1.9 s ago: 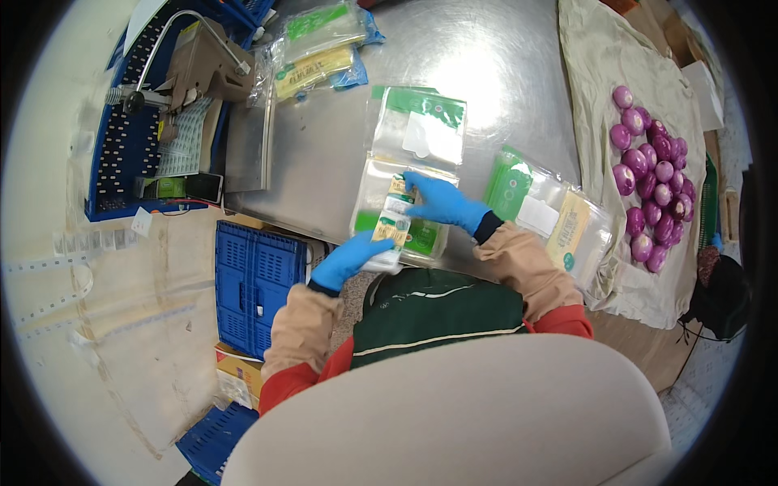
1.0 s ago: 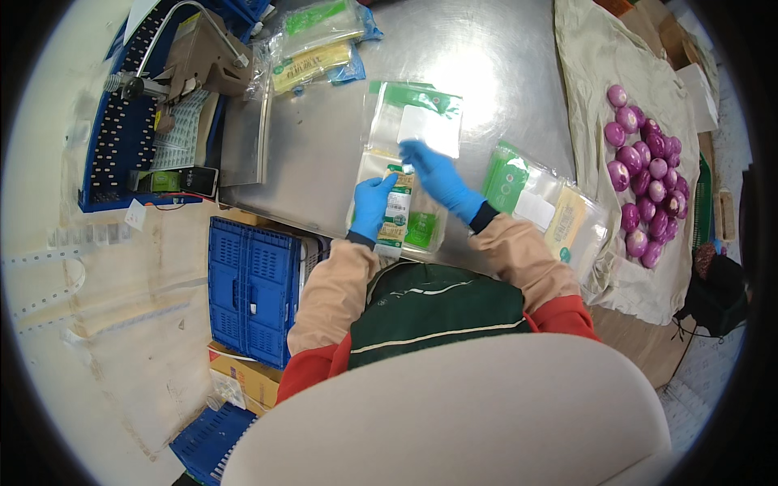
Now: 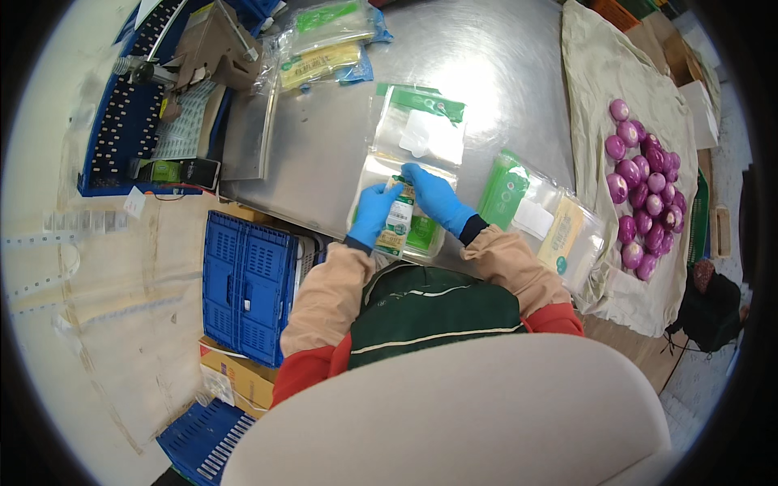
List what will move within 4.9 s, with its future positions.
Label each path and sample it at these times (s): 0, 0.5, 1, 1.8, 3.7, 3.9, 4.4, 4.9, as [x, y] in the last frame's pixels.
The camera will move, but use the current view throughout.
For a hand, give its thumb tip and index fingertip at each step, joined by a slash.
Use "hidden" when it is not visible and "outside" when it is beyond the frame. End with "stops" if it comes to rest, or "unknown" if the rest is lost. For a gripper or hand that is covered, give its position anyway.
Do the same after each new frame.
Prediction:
strip of printed sticker labels: [396, 220] [351, 238] [399, 218] [403, 222] [397, 228] [397, 226] [399, 220] [363, 243]
clear bag with green band: hidden hidden [404, 206] [423, 135] hidden hidden hidden hidden
left hand: [401, 187]/[403, 190] [352, 240]/[354, 228] [402, 193]/[407, 199] [406, 201]/[413, 199] [395, 218]/[396, 213] [395, 224]/[398, 215] [400, 213]/[403, 212] [360, 238]/[364, 226]
right hand: [409, 183]/[407, 167] [413, 221]/[415, 215] [412, 183]/[410, 170] [463, 121]/[464, 108] [409, 217]/[409, 225] [417, 212]/[416, 218] [410, 194]/[409, 178] [415, 216]/[415, 209]

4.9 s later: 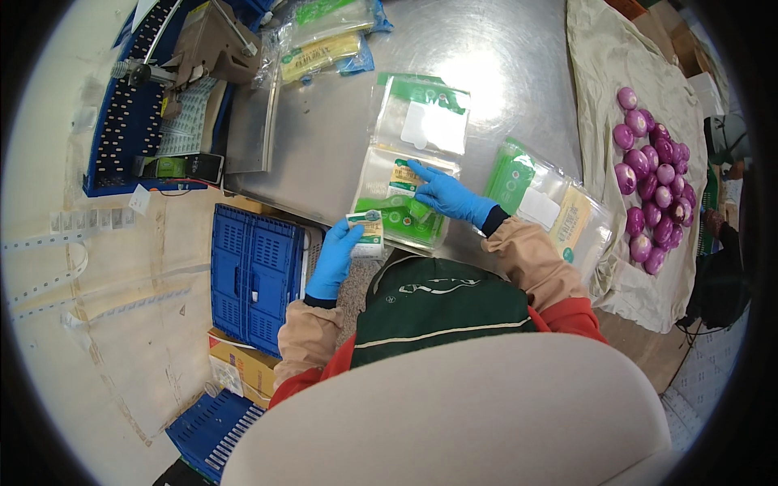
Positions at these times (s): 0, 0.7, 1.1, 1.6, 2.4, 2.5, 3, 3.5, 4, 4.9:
strip of printed sticker labels: [366, 233] [392, 202] [382, 241] [393, 207] [374, 223] [390, 211] [377, 251] [398, 209] [377, 243] [406, 214]
clear bag with green band: [406, 198] [422, 117] [423, 117] hidden hidden hidden hidden hidden hidden hidden
clear bag with green band: hidden hidden hidden [411, 196] [404, 153] [421, 115] [421, 115] hidden hidden hidden
clear bag with green band: hidden hidden hidden hidden hidden [408, 199] [408, 199] [424, 116] [421, 117] hidden
left hand: [362, 228]/[366, 215] [387, 186]/[391, 187] [383, 241]/[388, 232] [386, 195]/[390, 191] [371, 218]/[373, 203] [387, 199]/[390, 193] [376, 248]/[383, 241] [394, 186]/[396, 182] [377, 249]/[382, 240] [413, 191]/[411, 193]
right hand: [418, 204]/[418, 198] [465, 128]/[461, 118] [417, 213]/[412, 188] [461, 120]/[460, 112] [440, 152]/[436, 145] [459, 121]/[455, 114] [418, 219]/[407, 197] [462, 116]/[458, 105] [414, 212]/[405, 179] [417, 173]/[415, 158]

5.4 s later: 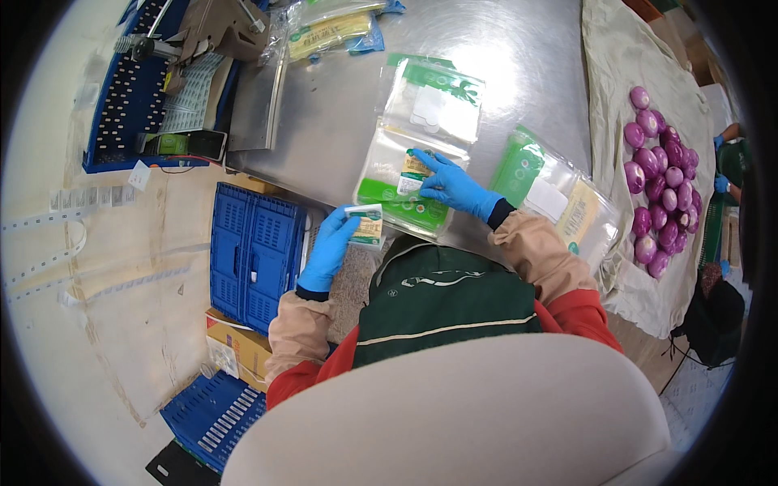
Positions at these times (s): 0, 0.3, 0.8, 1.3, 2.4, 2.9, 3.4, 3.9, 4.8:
strip of printed sticker labels: [366, 226] [406, 189] [403, 198] [404, 200] [414, 180] [379, 220] [371, 220] [404, 196] [406, 195]
left hand: [359, 220]/[363, 204] [399, 159]/[401, 156] [403, 165]/[402, 162] [408, 181]/[410, 171] [410, 166]/[414, 167] [382, 219]/[389, 216] [369, 213]/[373, 199] [408, 194]/[410, 195] [413, 165]/[408, 165]
right hand: [425, 186]/[424, 178] [445, 123]/[443, 108] [412, 184]/[412, 176] [420, 181]/[419, 173] [443, 135]/[437, 123] [424, 190]/[418, 170] [431, 172]/[431, 172] [417, 170]/[415, 150] [422, 151]/[420, 139]

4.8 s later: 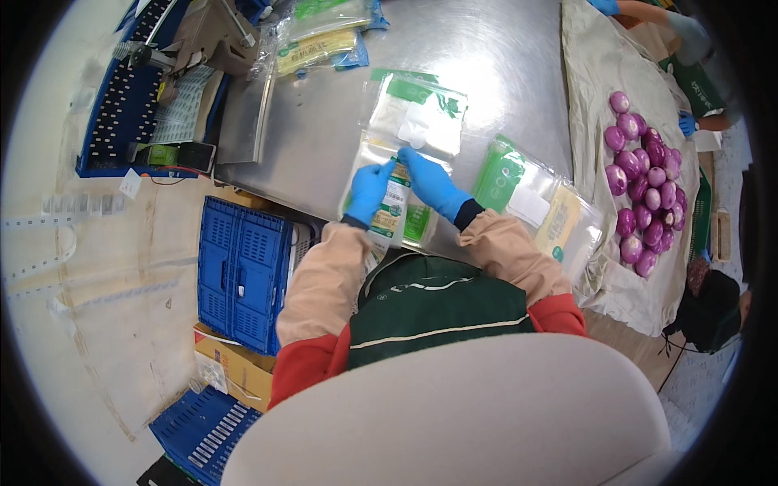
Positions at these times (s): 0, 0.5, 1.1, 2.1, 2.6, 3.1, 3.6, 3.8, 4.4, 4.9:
strip of printed sticker labels: [391, 207] [346, 228] [392, 208] [392, 206] [355, 232] [386, 208] [340, 227] [351, 223] [382, 221] [346, 227]
left hand: [398, 178]/[393, 178] [345, 227]/[347, 212] [396, 196]/[396, 196] [393, 201]/[393, 202] [354, 225]/[358, 212] [393, 211]/[393, 210] [337, 223]/[341, 211] [348, 214]/[353, 199] [386, 219]/[389, 219] [341, 222]/[346, 210]
right hand: [406, 163]/[405, 152] [407, 210]/[403, 196] [404, 177]/[405, 160] [404, 184]/[403, 162] [411, 188]/[410, 184] [402, 185]/[399, 163] [407, 215]/[410, 205] [406, 210]/[408, 202] [405, 191]/[403, 170] [407, 207]/[414, 202]

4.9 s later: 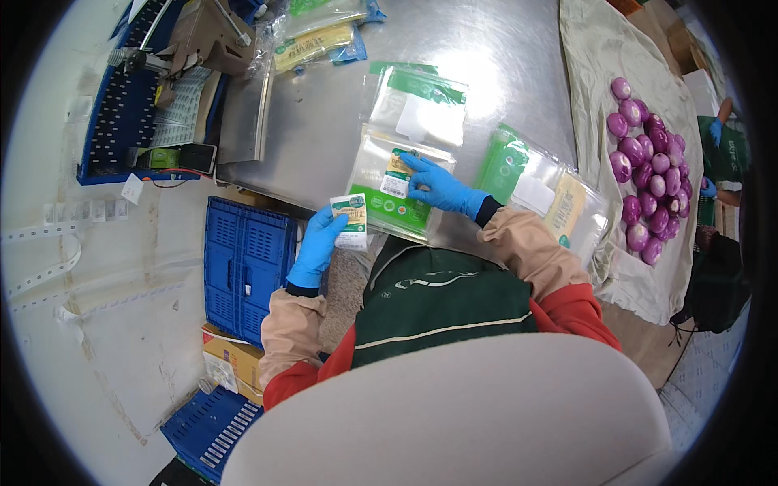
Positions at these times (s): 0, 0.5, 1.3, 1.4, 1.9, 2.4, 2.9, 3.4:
strip of printed sticker labels: [350, 221] [376, 201] [353, 212] [371, 207] [380, 231] [376, 203] [380, 232] [382, 199]
clear bag with green band: hidden [403, 184] [403, 184] [407, 115] [418, 107] hidden hidden hidden
clear bag with green band: hidden hidden hidden [400, 186] [400, 186] [401, 127] [416, 107] hidden
left hand: [345, 216]/[349, 204] [372, 187]/[375, 183] [349, 211]/[352, 196] [367, 195]/[372, 183] [383, 227]/[387, 221] [376, 190]/[379, 180] [382, 238]/[385, 226] [377, 186]/[381, 181]
right hand: [411, 199]/[417, 193] [464, 112]/[465, 102] [416, 183]/[414, 178] [448, 133]/[442, 127] [411, 197]/[408, 169] [445, 136]/[444, 129] [410, 201]/[404, 179] [460, 109]/[460, 99]

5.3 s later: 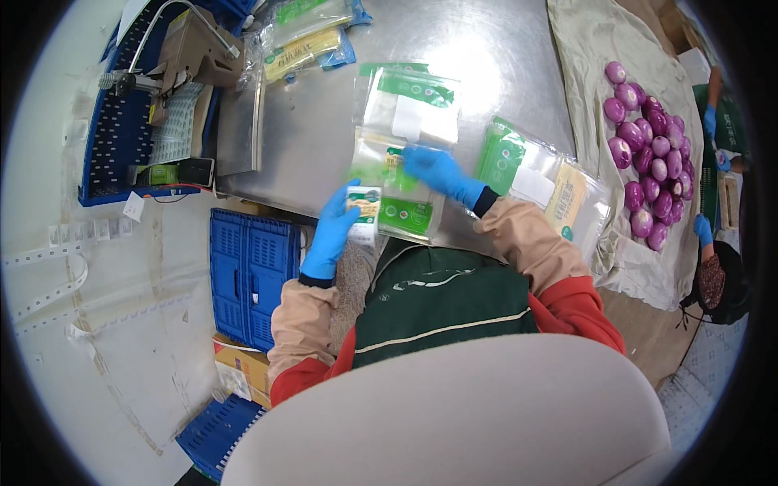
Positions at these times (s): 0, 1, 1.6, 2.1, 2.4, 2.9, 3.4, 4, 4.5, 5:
strip of printed sticker labels: [362, 214] [373, 210] [372, 237] [365, 219] [399, 183] [372, 219] [399, 187] [346, 228] [397, 193] [352, 233]
left hand: [360, 204]/[364, 189] [368, 199]/[371, 185] [369, 238]/[374, 230] [361, 218]/[360, 197] [394, 160]/[396, 170] [372, 226]/[373, 217] [394, 171]/[394, 172] [346, 227]/[349, 213] [395, 164]/[396, 168] [351, 229]/[352, 210]
right hand: [418, 162]/[415, 157] [438, 124]/[436, 115] [412, 203]/[404, 179] [414, 189]/[416, 185] [438, 114]/[433, 99] [423, 199]/[416, 187] [447, 105]/[446, 95] [415, 203]/[414, 194] [412, 150]/[406, 133] [413, 201]/[412, 194]

